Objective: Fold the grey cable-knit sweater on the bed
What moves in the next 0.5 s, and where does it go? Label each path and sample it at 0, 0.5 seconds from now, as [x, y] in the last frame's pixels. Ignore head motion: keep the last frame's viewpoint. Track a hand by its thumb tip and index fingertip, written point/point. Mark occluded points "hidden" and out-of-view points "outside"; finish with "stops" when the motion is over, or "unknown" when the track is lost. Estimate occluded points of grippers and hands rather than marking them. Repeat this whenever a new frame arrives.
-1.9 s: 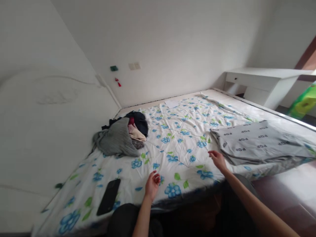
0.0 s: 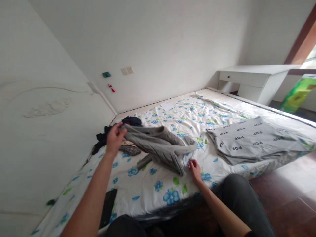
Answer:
grey cable-knit sweater: [160, 145] [173, 165]
left hand: [127, 129]/[122, 126] [155, 181]/[154, 179]
right hand: [191, 162]/[188, 163] [197, 166]/[196, 165]

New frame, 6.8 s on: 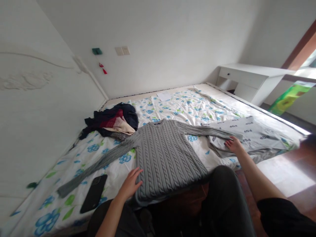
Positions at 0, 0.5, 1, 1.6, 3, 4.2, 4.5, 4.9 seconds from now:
right hand: [229, 137]/[231, 137] [229, 118]/[230, 116] [156, 154]/[151, 152] [184, 141]/[181, 136] [185, 141]/[183, 135] [148, 145]/[147, 140] [162, 140]/[161, 135] [179, 128]/[179, 125]

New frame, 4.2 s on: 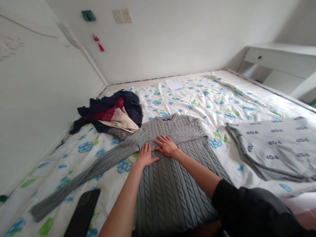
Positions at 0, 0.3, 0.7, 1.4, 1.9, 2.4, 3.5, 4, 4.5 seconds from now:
left hand: [158, 158]/[149, 144] [158, 160]/[150, 145] [158, 160]/[149, 145] [158, 159]/[149, 144] [158, 158]/[149, 144] [157, 158]/[150, 144] [124, 153]/[122, 150] [110, 162]/[111, 161] [113, 135]/[113, 125]
right hand: [156, 148]/[153, 141] [174, 142]/[171, 134] [196, 127]/[194, 122] [206, 119]/[206, 119] [203, 134]/[208, 135] [207, 132]/[210, 131] [192, 173]/[188, 166] [189, 143]/[188, 140] [187, 148]/[185, 145]

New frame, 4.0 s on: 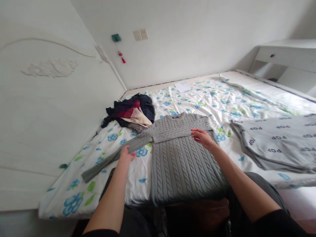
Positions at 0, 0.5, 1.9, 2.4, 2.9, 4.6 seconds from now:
left hand: [131, 146]/[132, 146] [135, 123]/[135, 117] [272, 229]/[269, 224] [161, 134]/[163, 131] [154, 135]/[156, 135] [156, 139]/[157, 137]
right hand: [192, 133]/[191, 131] [190, 138]/[188, 136] [198, 127]/[200, 122] [200, 126]/[201, 124] [203, 122]/[202, 120] unknown

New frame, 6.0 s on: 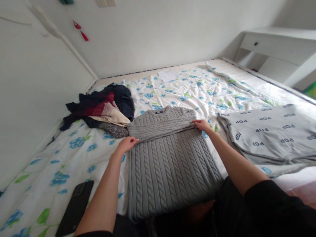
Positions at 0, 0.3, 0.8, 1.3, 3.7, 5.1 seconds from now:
left hand: [139, 141]/[134, 144] [138, 142]/[133, 142] [137, 142]/[135, 139] [147, 139]/[146, 131] [132, 197]/[129, 200] [139, 217]/[132, 226]
right hand: [194, 125]/[192, 123] [194, 121]/[191, 118] [194, 121]/[195, 118] [196, 119]/[197, 114] [213, 170]/[223, 172] [215, 166]/[215, 162]

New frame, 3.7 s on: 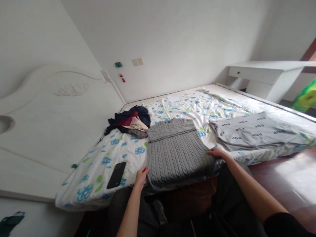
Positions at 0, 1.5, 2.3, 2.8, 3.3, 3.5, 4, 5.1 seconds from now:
left hand: [151, 165]/[149, 168] [155, 177]/[150, 180] [149, 184]/[148, 176] [151, 158]/[152, 155] [160, 144]/[160, 139] [158, 138]/[157, 134] [157, 137]/[155, 134] [157, 138]/[155, 133]
right hand: [204, 154]/[211, 155] [206, 153]/[208, 152] [209, 154]/[209, 152] [205, 151]/[206, 146] [190, 150]/[188, 147] [187, 149]/[185, 147] [187, 154]/[184, 150] [184, 128]/[185, 124]

